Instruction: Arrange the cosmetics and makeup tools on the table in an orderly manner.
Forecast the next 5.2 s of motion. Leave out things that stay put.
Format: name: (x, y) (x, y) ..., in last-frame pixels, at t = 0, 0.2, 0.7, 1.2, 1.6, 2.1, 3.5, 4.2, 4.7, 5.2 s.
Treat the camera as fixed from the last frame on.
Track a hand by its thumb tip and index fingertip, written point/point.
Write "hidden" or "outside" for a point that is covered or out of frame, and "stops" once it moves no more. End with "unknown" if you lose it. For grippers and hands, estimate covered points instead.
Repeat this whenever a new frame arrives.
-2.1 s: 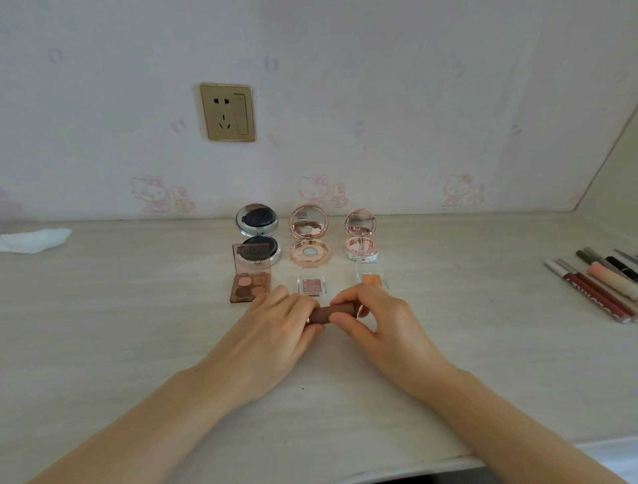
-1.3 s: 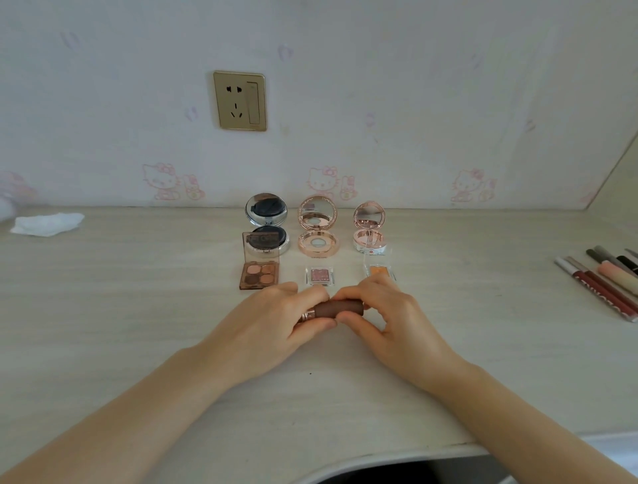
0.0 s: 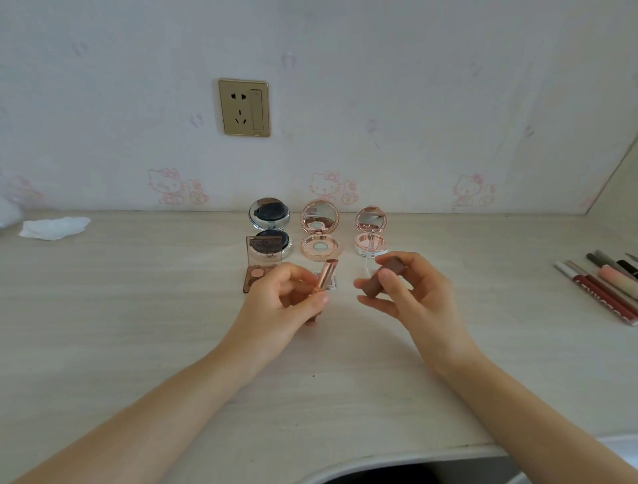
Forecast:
brown and rose-gold lipstick: (320, 289) (312, 290) (355, 267) (424, 219) (412, 226) stops
brown lipstick cap: (383, 277) (377, 285) (410, 277) (457, 227) (431, 233) (424, 229) stops
small black lipstick: (635, 273) (635, 273) (635, 273) (635, 273) (635, 273) (635, 273) (635, 273) (635, 273) outside outside
black lipstick cap: (625, 265) (625, 265) (625, 265) (625, 265) (625, 265) (625, 265) (625, 265) (625, 265) (632, 266) outside
left hand: (326, 295)/(320, 285) (320, 295)/(330, 293) (351, 259)/(366, 265) (424, 217)/(427, 209) (410, 221)/(414, 216) (409, 224)/(408, 221) (543, 253)/(537, 247) (617, 252)/(616, 246) (620, 260)/(623, 254) outside
right hand: (383, 272)/(378, 268) (372, 282)/(369, 266) (401, 279)/(405, 267) (451, 227)/(456, 220) (429, 237)/(427, 227) (422, 238)/(420, 224) (629, 274)/(618, 273) outside outside outside

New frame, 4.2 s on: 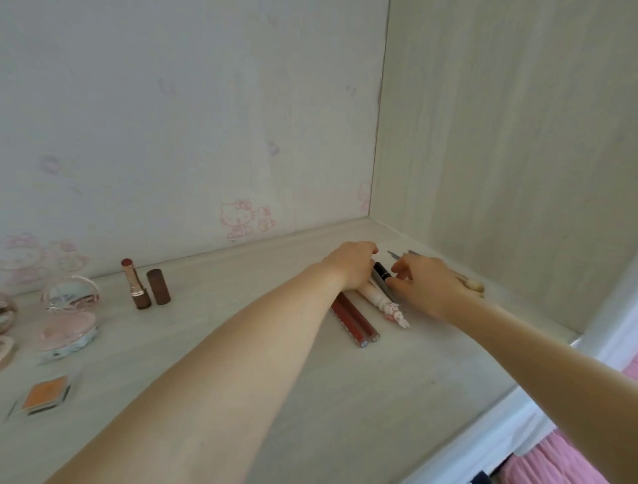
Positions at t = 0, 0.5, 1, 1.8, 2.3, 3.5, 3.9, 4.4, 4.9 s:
small black lipstick: (388, 278) (390, 278) (389, 249) (66, 335) outside outside outside outside outside
black lipstick cap: (380, 269) (381, 269) (375, 237) (102, 287) outside outside outside outside outside
left hand: (368, 257)/(373, 249) (374, 264)/(379, 255) (375, 240)/(366, 229) (117, 298)/(126, 293) outside outside outside outside outside
right hand: (387, 276)/(392, 265) (392, 276)/(393, 272) (396, 250)/(399, 246) (155, 301)/(164, 287) outside outside outside outside outside

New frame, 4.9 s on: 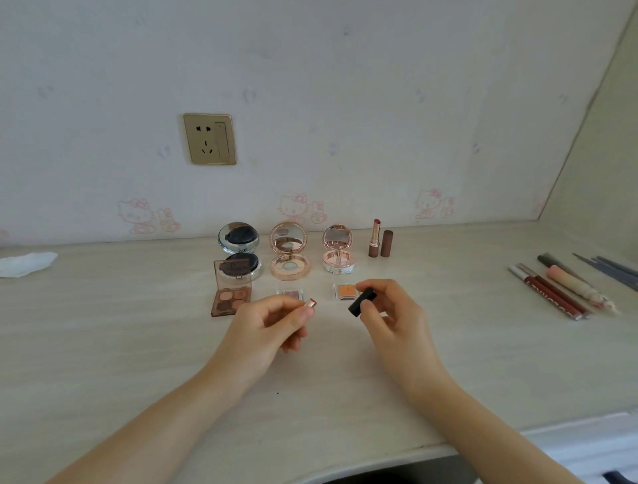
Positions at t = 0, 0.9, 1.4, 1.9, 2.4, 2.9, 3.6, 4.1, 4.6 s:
small black lipstick: (304, 308) (382, 250) (380, 258) stops
black lipstick cap: (362, 302) (412, 255) (401, 261) (394, 258) stops
left hand: (311, 309)/(314, 315) (395, 245)/(394, 239) (388, 256)/(390, 249) (382, 257)/(383, 248) (382, 256)/(382, 248) (376, 260)/(375, 251) (379, 244)/(384, 243) (479, 262)/(474, 261) (562, 273)/(565, 268)
right hand: (364, 303)/(355, 290) (410, 255)/(409, 245) (398, 264)/(400, 260) (394, 259)/(394, 255) (392, 259)/(393, 257) (391, 260)/(394, 256) (424, 258)/(426, 247) (548, 276)/(543, 275) (591, 280)/(596, 279)

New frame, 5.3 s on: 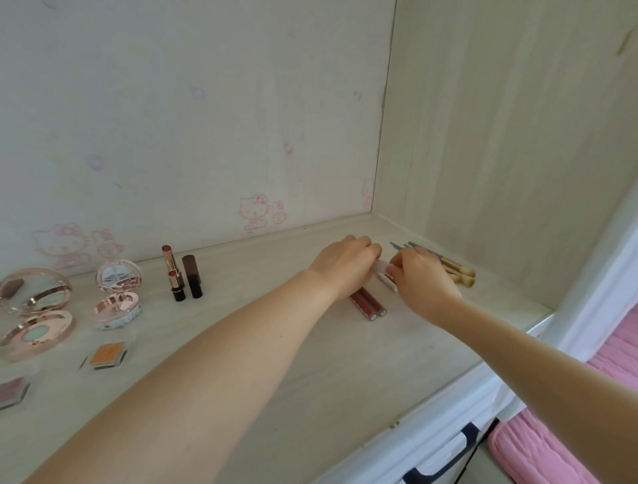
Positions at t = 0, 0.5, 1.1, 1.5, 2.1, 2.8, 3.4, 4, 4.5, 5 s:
pink lip gloss with ornate white cap: (382, 268) (299, 267) (90, 381) (23, 432) (7, 450) (15, 445) (15, 444) (34, 428) (74, 403) (184, 351)
left hand: (369, 261)/(370, 257) (291, 272)/(283, 256) (49, 415)/(37, 395) outside outside outside outside outside outside (148, 426)/(170, 386)
right hand: (390, 263)/(394, 268) (309, 262)/(307, 266) (81, 379)/(74, 396) (0, 440)/outside outside outside outside (3, 447)/(34, 382) (56, 405)/(77, 359) (157, 329)/(160, 312)

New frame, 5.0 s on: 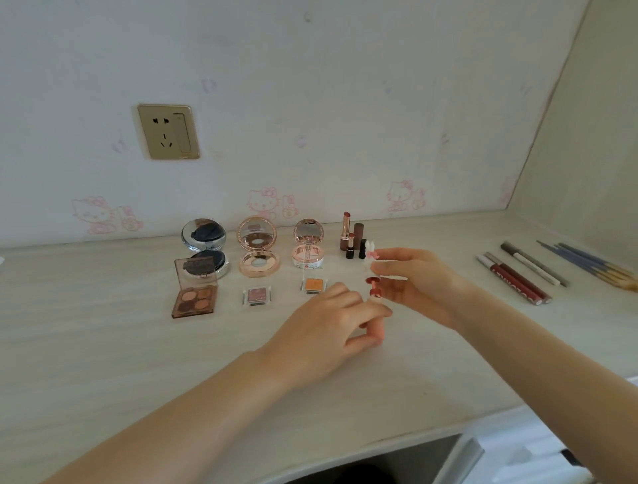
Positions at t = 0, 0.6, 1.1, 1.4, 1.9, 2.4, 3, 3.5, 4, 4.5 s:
pink lip gloss with ornate white cap: (375, 293) (367, 291) (359, 290) (355, 289) (364, 303) (356, 287) stops
red-brown lip gloss with rose-gold cap: (518, 277) (518, 277) (518, 277) (518, 277) (518, 277) (518, 277) (518, 277) (529, 268) (542, 219) (460, 227)
left hand: (382, 333)/(391, 311) (384, 316)/(387, 310) (377, 317)/(380, 309) (378, 322)/(379, 310) (380, 309)/(376, 291) (460, 281)/(459, 276) (494, 245)/(489, 245) (496, 246)/(493, 241) (514, 204)/(500, 198) (439, 217)/(432, 214)
right hand: (370, 270)/(366, 259) (361, 279)/(357, 272) (356, 278)/(353, 275) (353, 277)/(352, 276) (396, 268)/(391, 269) (507, 271)/(499, 269) (525, 271)/(523, 263) (523, 272)/(521, 264) (528, 230)/(525, 221) (450, 240)/(457, 240)

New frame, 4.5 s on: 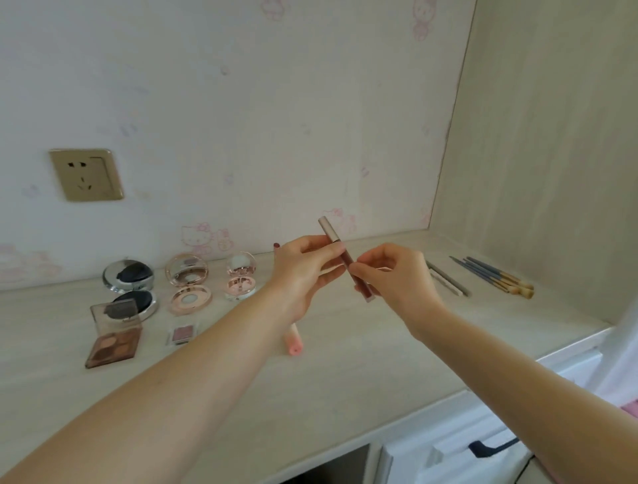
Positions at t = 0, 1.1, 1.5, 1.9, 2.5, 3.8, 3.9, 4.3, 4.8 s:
red-brown lip gloss with rose-gold cap: (347, 258) (163, 341) (158, 365) (159, 367) (160, 367) (167, 366) (168, 365) (168, 364) (181, 349)
left hand: (344, 247)/(340, 244) (183, 345)/(188, 324) (181, 370)/(181, 353) (183, 371)/(184, 353) (180, 370)/(184, 349) (181, 372)/(185, 350) (181, 373)/(186, 351) (181, 372)/(183, 350) (180, 364)/(189, 344)
right hand: (353, 266)/(360, 266) (213, 348)/(218, 324) (215, 346)/(205, 350) (216, 350)/(201, 352) (213, 344)/(212, 327) (222, 352)/(211, 345) (222, 355)/(215, 333) (221, 348)/(208, 346) (253, 322)/(241, 309)

